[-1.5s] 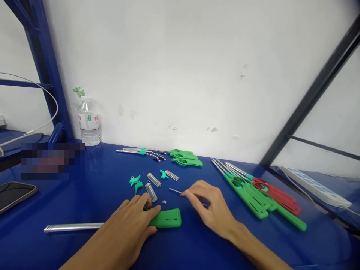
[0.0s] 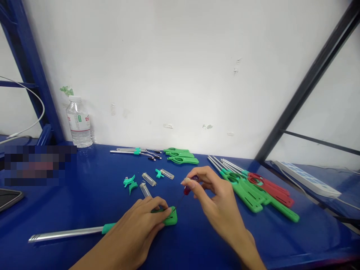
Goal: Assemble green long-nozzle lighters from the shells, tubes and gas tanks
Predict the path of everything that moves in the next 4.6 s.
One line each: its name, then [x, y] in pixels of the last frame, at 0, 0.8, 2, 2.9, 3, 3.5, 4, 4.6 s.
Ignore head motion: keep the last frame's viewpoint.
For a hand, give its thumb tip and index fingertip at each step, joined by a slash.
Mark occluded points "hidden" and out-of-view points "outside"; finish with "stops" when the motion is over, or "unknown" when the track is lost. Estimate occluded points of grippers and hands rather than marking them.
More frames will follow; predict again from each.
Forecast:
green long-nozzle lighter: [109, 228] [108, 228] [108, 235] stops
small red and purple screwdriver: [186, 193] [180, 197] [187, 196] [191, 196] [191, 197] [191, 198] [190, 197] [194, 197]
left hand: [160, 218]/[172, 223] [158, 219]/[172, 223] [163, 224]/[178, 225] [163, 223]/[177, 225] [163, 223]/[177, 225] [162, 223]/[177, 225] [163, 223]/[177, 225] [164, 223]/[179, 218]
right hand: [185, 180]/[185, 181] [179, 189]/[177, 186] [188, 185]/[177, 179] [190, 181]/[176, 176] [189, 181]/[177, 175] [185, 188]/[179, 183] [184, 188]/[175, 180] [186, 186]/[180, 182]

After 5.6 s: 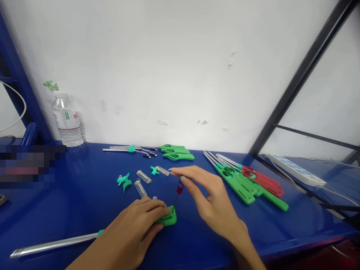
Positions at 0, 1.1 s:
green long-nozzle lighter: [101, 235] [105, 229]
left hand: [160, 220]/[174, 216] [153, 223]/[170, 220]

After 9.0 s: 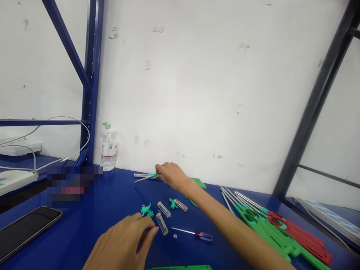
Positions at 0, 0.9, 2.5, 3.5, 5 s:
open green lighter shell half: [180, 268] [180, 268] outside outside outside
metal nozzle tube with teal collar: [154, 176] [183, 247] outside outside outside
left hand: [150, 221]/[153, 227] [181, 248]/[187, 244] outside unknown
right hand: [156, 179]/[157, 172] [191, 251]/[196, 252] outside outside outside

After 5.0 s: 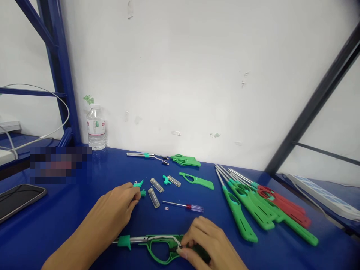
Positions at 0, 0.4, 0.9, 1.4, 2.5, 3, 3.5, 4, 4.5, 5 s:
metal nozzle tube with teal collar: [124, 241] [127, 242] [127, 241] [128, 241] [129, 239] [133, 232] stops
teal plastic trigger: [142, 194] [151, 210] [165, 241] [165, 245] [171, 245] stops
left hand: [132, 197]/[135, 205] [140, 204]/[150, 203] [146, 241]/[156, 249] [141, 239]/[151, 252] [149, 234]/[161, 248] [148, 231]/[162, 244] [147, 231]/[162, 244] [149, 234]/[166, 242] [145, 233]/[166, 239] [151, 237]/[164, 249]

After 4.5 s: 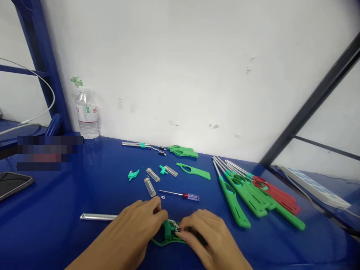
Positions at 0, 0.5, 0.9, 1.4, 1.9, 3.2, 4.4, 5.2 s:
clear gas tank: [150, 187] [150, 187] [150, 187] [150, 187] [150, 187] [185, 172] [176, 195] [168, 199]
tiny white plastic part: [163, 197] [163, 197] [163, 197] [163, 197] [163, 197] hidden [160, 183] [164, 185]
left hand: [139, 221]/[161, 226] [146, 225]/[159, 235] [155, 231]/[163, 236] [151, 224]/[161, 231] [127, 184]/[138, 176] [148, 200]/[151, 211] [155, 185]/[157, 183] [166, 184]/[160, 187]
right hand: [178, 232]/[179, 234] [175, 239]/[178, 240] [175, 241]/[175, 240] [181, 232]/[176, 238] [173, 204]/[163, 196] [184, 178]/[186, 182] [168, 199]/[173, 200] [154, 205]/[165, 207]

